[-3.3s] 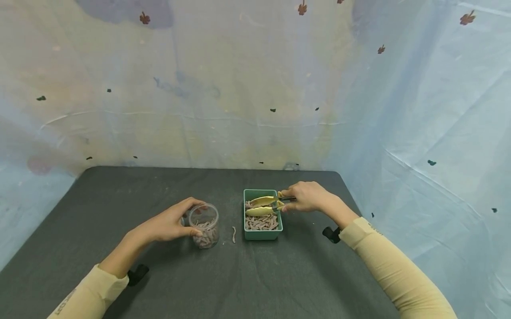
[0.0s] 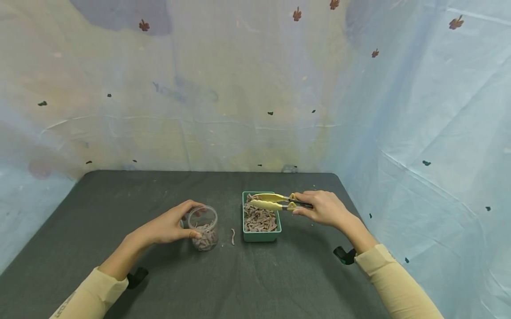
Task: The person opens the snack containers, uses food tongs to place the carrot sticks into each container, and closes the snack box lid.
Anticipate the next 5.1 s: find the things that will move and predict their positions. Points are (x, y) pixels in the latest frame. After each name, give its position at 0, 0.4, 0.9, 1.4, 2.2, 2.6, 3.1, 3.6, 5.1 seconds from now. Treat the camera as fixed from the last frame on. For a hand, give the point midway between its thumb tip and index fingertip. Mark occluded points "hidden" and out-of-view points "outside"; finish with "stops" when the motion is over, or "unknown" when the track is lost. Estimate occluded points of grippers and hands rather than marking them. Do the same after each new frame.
yellow-tipped food tongs: (282, 203) (279, 200) (270, 198) (256, 199) (237, 205) (233, 209) (232, 210) (232, 209) (277, 207)
bunch of brownish snack sticks: (253, 198) (249, 197) (236, 196) (220, 197) (198, 207) (196, 211) (196, 212) (199, 222) hidden
right hand: (291, 206) (289, 204) (279, 203) (264, 204) (247, 208) (242, 211) (241, 212) (241, 212) (284, 208)

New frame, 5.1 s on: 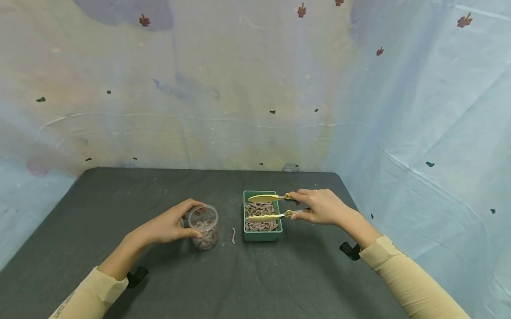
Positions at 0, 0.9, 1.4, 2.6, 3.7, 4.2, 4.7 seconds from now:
right hand: (286, 208) (279, 207) (277, 203) (278, 204) (277, 205) (282, 206) (288, 204)

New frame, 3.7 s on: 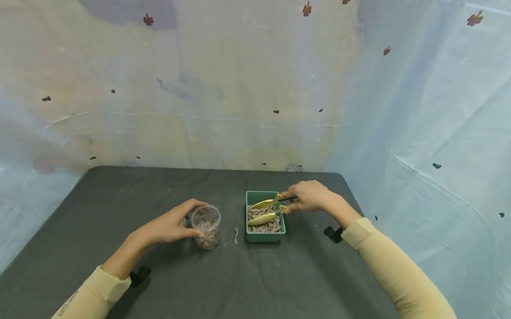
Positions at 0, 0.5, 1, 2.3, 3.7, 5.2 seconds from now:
yellow-tipped food tongs: (275, 208) (278, 206) (283, 204) (283, 209) (285, 202) (263, 193)
bunch of brownish snack sticks: hidden hidden hidden (254, 210) (256, 205) (226, 194)
right hand: (280, 206) (285, 206) (291, 205) (291, 209) (294, 204) (274, 196)

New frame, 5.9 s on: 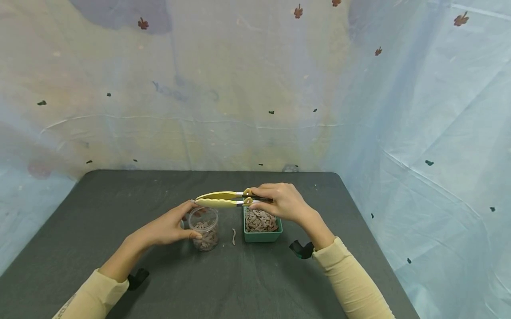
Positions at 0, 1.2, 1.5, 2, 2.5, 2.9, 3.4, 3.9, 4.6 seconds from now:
yellow-tipped food tongs: (236, 198) (231, 210) (232, 210) (251, 202) (275, 204) (278, 209) (274, 212) stops
bunch of brownish snack sticks: (198, 201) (195, 218) hidden hidden hidden hidden hidden hidden hidden
right hand: (247, 201) (241, 212) (242, 211) (261, 205) (283, 206) (284, 209) (277, 209) (277, 211) (279, 214)

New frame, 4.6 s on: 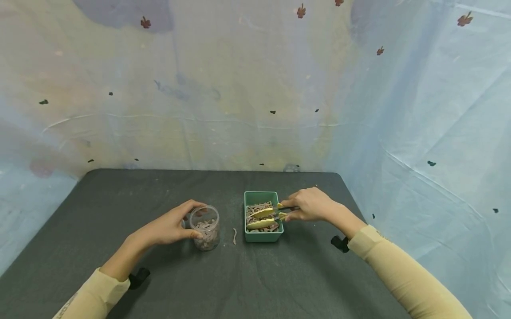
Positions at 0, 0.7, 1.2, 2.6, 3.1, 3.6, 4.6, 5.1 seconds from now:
yellow-tipped food tongs: (275, 215) (281, 214) (283, 208) (266, 193) (248, 197) (237, 205) (235, 209) (258, 199)
bunch of brownish snack sticks: hidden (255, 216) (256, 208) (234, 193) (216, 198) (204, 207) hidden hidden
right hand: (280, 214) (288, 216) (293, 209) (275, 196) (258, 198) (246, 205) (244, 209) (266, 202)

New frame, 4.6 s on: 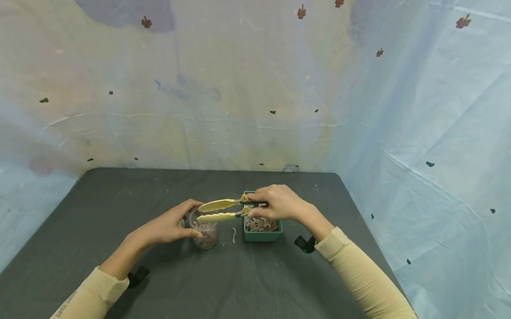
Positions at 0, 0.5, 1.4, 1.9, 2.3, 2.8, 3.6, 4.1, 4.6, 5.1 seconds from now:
yellow-tipped food tongs: (235, 208) (257, 199) (288, 212) (281, 213) (277, 213) (277, 217) (280, 211) (285, 212) (278, 211) (278, 214)
right hand: (243, 209) (266, 202) (295, 211) (286, 211) (281, 210) (281, 213) (287, 211) (290, 209) (281, 209) (283, 211)

